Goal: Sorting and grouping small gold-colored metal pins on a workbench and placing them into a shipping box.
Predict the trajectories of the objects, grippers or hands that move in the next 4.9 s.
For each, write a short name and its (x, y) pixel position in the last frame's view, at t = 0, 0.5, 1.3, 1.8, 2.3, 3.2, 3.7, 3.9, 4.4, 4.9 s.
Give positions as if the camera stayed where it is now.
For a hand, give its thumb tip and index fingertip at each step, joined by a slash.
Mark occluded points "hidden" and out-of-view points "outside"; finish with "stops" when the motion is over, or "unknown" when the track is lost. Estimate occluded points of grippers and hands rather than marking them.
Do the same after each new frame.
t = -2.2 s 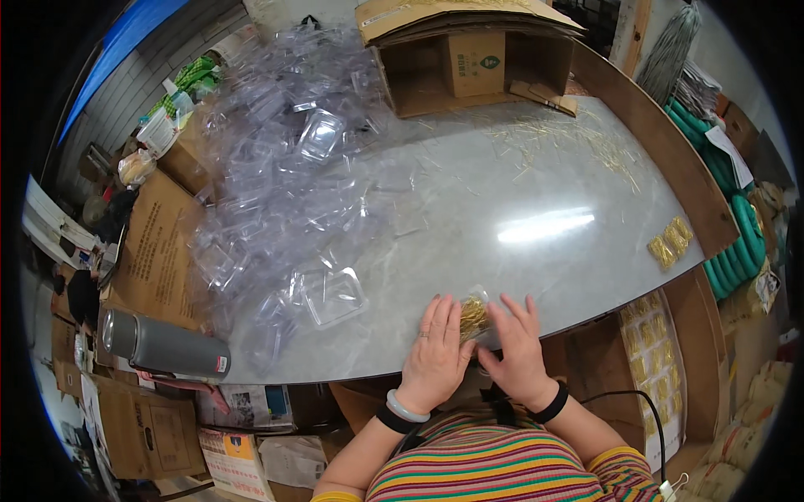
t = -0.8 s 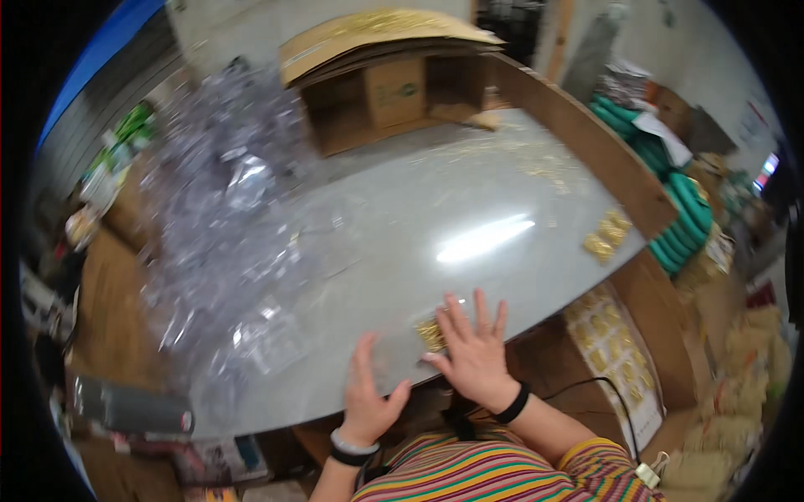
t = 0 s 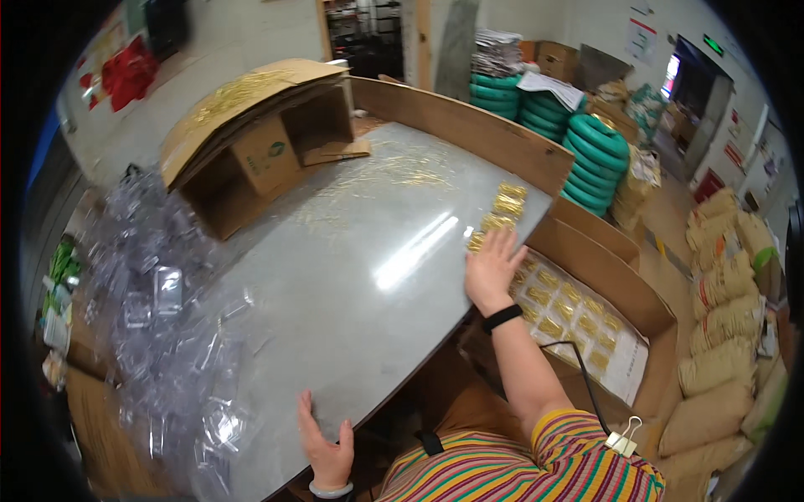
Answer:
clear pack of gold pins: (479, 242) (473, 242) (483, 245) (478, 244) (509, 264) (615, 393) (603, 402) stops
clear pack of gold pins: (499, 223) (499, 223) (491, 223) (487, 224) (512, 236) (618, 375) (608, 385) (614, 375) stops
left hand: (341, 426)/(296, 396) (332, 427)/(291, 399) (340, 430)/(301, 400) (340, 430)/(302, 399) (333, 430)/(296, 400) (314, 420)/(288, 402) (315, 421)/(292, 405) (320, 421)/(299, 405) (335, 429)/(307, 405) (339, 427)/(311, 404)
right hand: (466, 254)/(491, 230) (452, 254)/(481, 227) (504, 236)/(506, 247) (497, 235)/(498, 245) (526, 252)/(529, 259) (624, 387)/(626, 391) (615, 399)/(615, 407) (618, 357)/(620, 363) (516, 203)/(517, 210) (509, 204)/(511, 213)

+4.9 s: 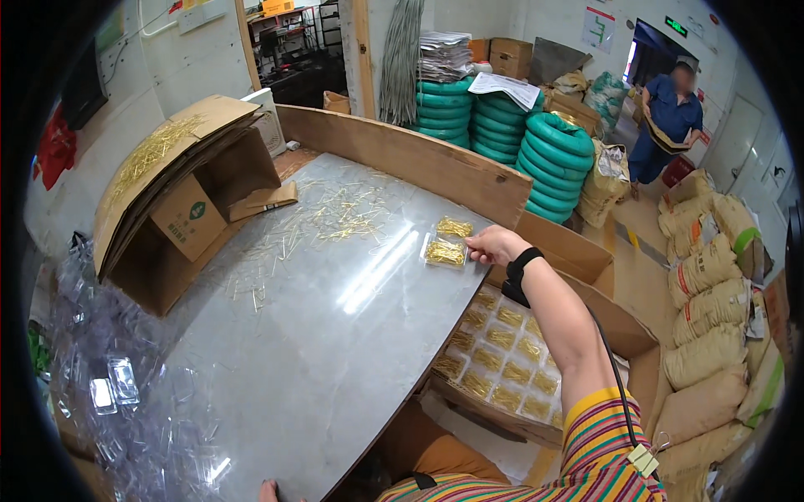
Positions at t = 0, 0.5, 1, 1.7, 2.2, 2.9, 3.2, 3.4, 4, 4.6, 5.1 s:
clear pack of gold pins: (445, 254) (554, 327) (604, 397) (601, 396) (603, 385) (599, 390) (598, 388) (598, 388) hidden hidden hidden
clear pack of gold pins: (454, 228) (557, 295) (607, 375) (605, 376) (609, 367) (604, 370) (604, 366) hidden hidden hidden hidden
white paper liner sheet: (513, 359) (513, 359) (513, 359) (513, 359) (513, 359) (513, 359) (530, 366) (527, 365) (521, 363) stops
left hand: (302, 500)/(271, 483) (290, 497)/(265, 483) (281, 490)/(262, 480) (279, 491)/(260, 481) (276, 493)/(258, 481) (281, 493)/(262, 481) (285, 496)/(265, 482) (288, 493)/(267, 480) (289, 501)/(266, 482) (288, 496)/(268, 483) (288, 494)/(268, 482)
right hand: (463, 240)/(466, 249) (568, 315)/(570, 320) (614, 389)/(617, 390) (611, 388)/(613, 391) (613, 378)/(614, 382) (611, 379)/(614, 390) (617, 353)/(619, 358) (584, 346)/(591, 330) (575, 325)/(576, 324) (571, 323)/(570, 325) (562, 317)/(562, 319)

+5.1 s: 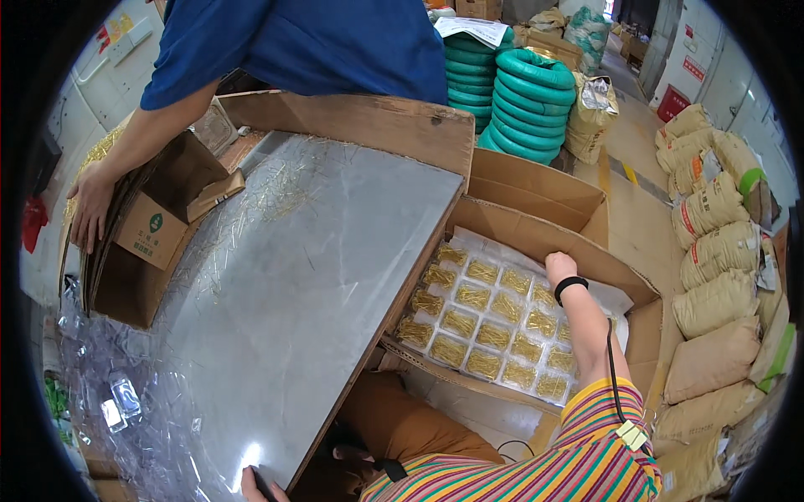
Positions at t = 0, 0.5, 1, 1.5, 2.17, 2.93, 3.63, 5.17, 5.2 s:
white paper liner sheet: (506, 316) (508, 317) (470, 326) stops
folded cardboard scraper: (216, 195) (216, 195) (216, 195) (216, 195) (216, 195) (283, 128) (243, 163) (231, 248) (227, 260)
pile of loose gold pins: (269, 205) (269, 205) (269, 205) (258, 216) (234, 316) (215, 332) (215, 332) (220, 344) (219, 348)
left hand: (269, 479)/(251, 469) (268, 480)/(252, 469) (278, 483)/(257, 471) (285, 476)/(258, 469) (292, 478)/(264, 472) (294, 481)/(276, 476) (293, 480)/(277, 475) (286, 483)/(267, 478) (286, 483)/(267, 477)
right hand: (551, 266)/(551, 267) (555, 270)/(553, 265) (545, 267)/(537, 250) (313, 189)/(321, 163) (240, 240)/(228, 218) (313, 139)/(313, 135) (284, 167)/(278, 163) (270, 233)/(267, 233) (264, 228)/(261, 227)

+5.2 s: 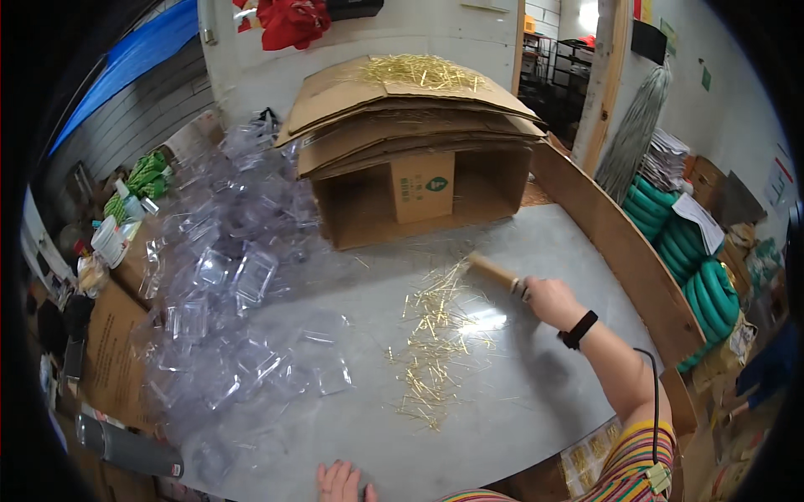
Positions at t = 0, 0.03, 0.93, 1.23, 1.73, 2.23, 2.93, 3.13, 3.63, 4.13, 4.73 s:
folded cardboard scraper: (502, 276) (491, 281) (430, 253) (452, 240) (407, 247) (564, 314) (496, 346) (528, 308) (544, 326) stops
pile of loose gold pins: (433, 341) (432, 345) (425, 357) (425, 357) (425, 357) (425, 357) (425, 357) (425, 357) (419, 354) (411, 347) (411, 347)
small bunch of gold pins: hidden hidden hidden hidden hidden hidden hidden hidden hidden (460, 414) (417, 426)
left hand: (366, 485)/(357, 471) (367, 485)/(358, 471) (377, 486)/(366, 472) (383, 486)/(371, 472) (389, 486)/(376, 470) (390, 488)/(380, 473) (391, 483)/(380, 466) (393, 483)/(382, 466) (394, 484)/(383, 468) (399, 485)/(387, 468) (394, 481)/(377, 456)
right hand: (535, 294)/(531, 291) (535, 286)/(531, 282) (465, 268)/(464, 264) (481, 264)/(481, 256) (444, 257)/(441, 252) (581, 336)/(584, 329) (533, 365)/(536, 358) (553, 341)/(556, 333) (442, 332)/(419, 320) (460, 457)/(463, 413) (406, 469)/(401, 439)

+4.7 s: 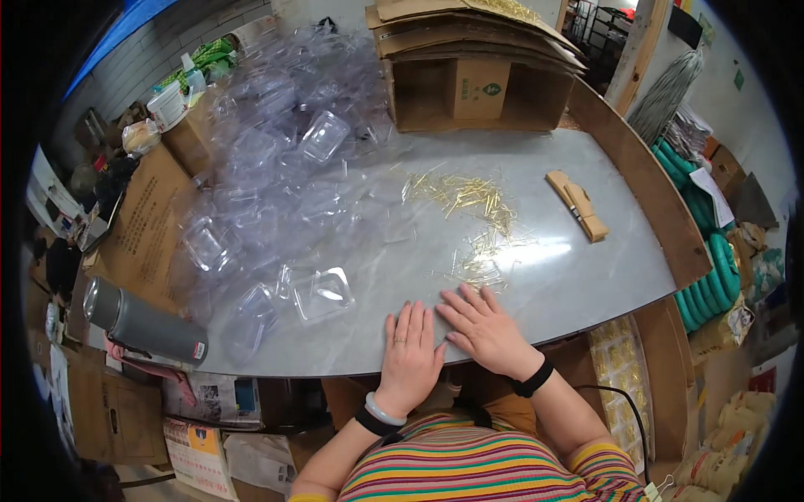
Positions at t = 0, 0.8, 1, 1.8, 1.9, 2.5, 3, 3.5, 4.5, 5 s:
small bunch of gold pins: (467, 282) (459, 288) (441, 310) (446, 305) (454, 309) (429, 310) (444, 313) (439, 325) (438, 330) (432, 327)
left hand: (440, 346)/(428, 312) (434, 349)/(416, 306) (427, 346)/(398, 298) (426, 351)/(417, 304) (432, 353)/(425, 308) (421, 354)/(415, 313) (428, 351)/(413, 309) (423, 353)/(412, 308) (429, 349)/(424, 314) (431, 349)/(422, 314)
right hand: (453, 331)/(450, 297) (451, 322)/(454, 288) (440, 334)/(436, 304) (445, 324)/(448, 298) (447, 333)/(449, 304) (437, 322)/(444, 304) (449, 321)/(458, 293) (456, 342)/(463, 302) (459, 308)/(448, 294) (428, 294)/(411, 289)

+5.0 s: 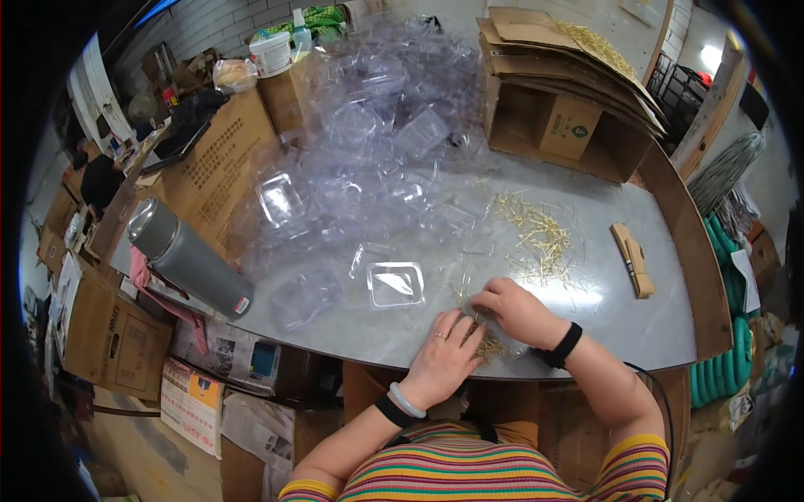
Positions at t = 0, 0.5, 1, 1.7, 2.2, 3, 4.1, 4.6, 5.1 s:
small bunch of gold pins: (487, 341) (484, 339) (484, 343) (504, 345) (487, 347) (498, 339) (475, 342) (478, 345) (491, 346)
left hand: (480, 362)/(483, 327) (482, 358)/(473, 314) (477, 358)/(473, 312) (485, 359)/(502, 322) (482, 363)/(490, 319) (484, 359)/(497, 328) (455, 349)/(463, 335) (461, 354)/(467, 326) (476, 366)/(483, 318)
right hand: (490, 309)/(477, 300) (490, 302)/(471, 288) (500, 344)/(482, 319) (502, 363)/(516, 320) (491, 359)/(494, 330) (519, 356)/(519, 326) (480, 362)/(486, 328) (485, 362)/(490, 328) (506, 365)/(512, 334)

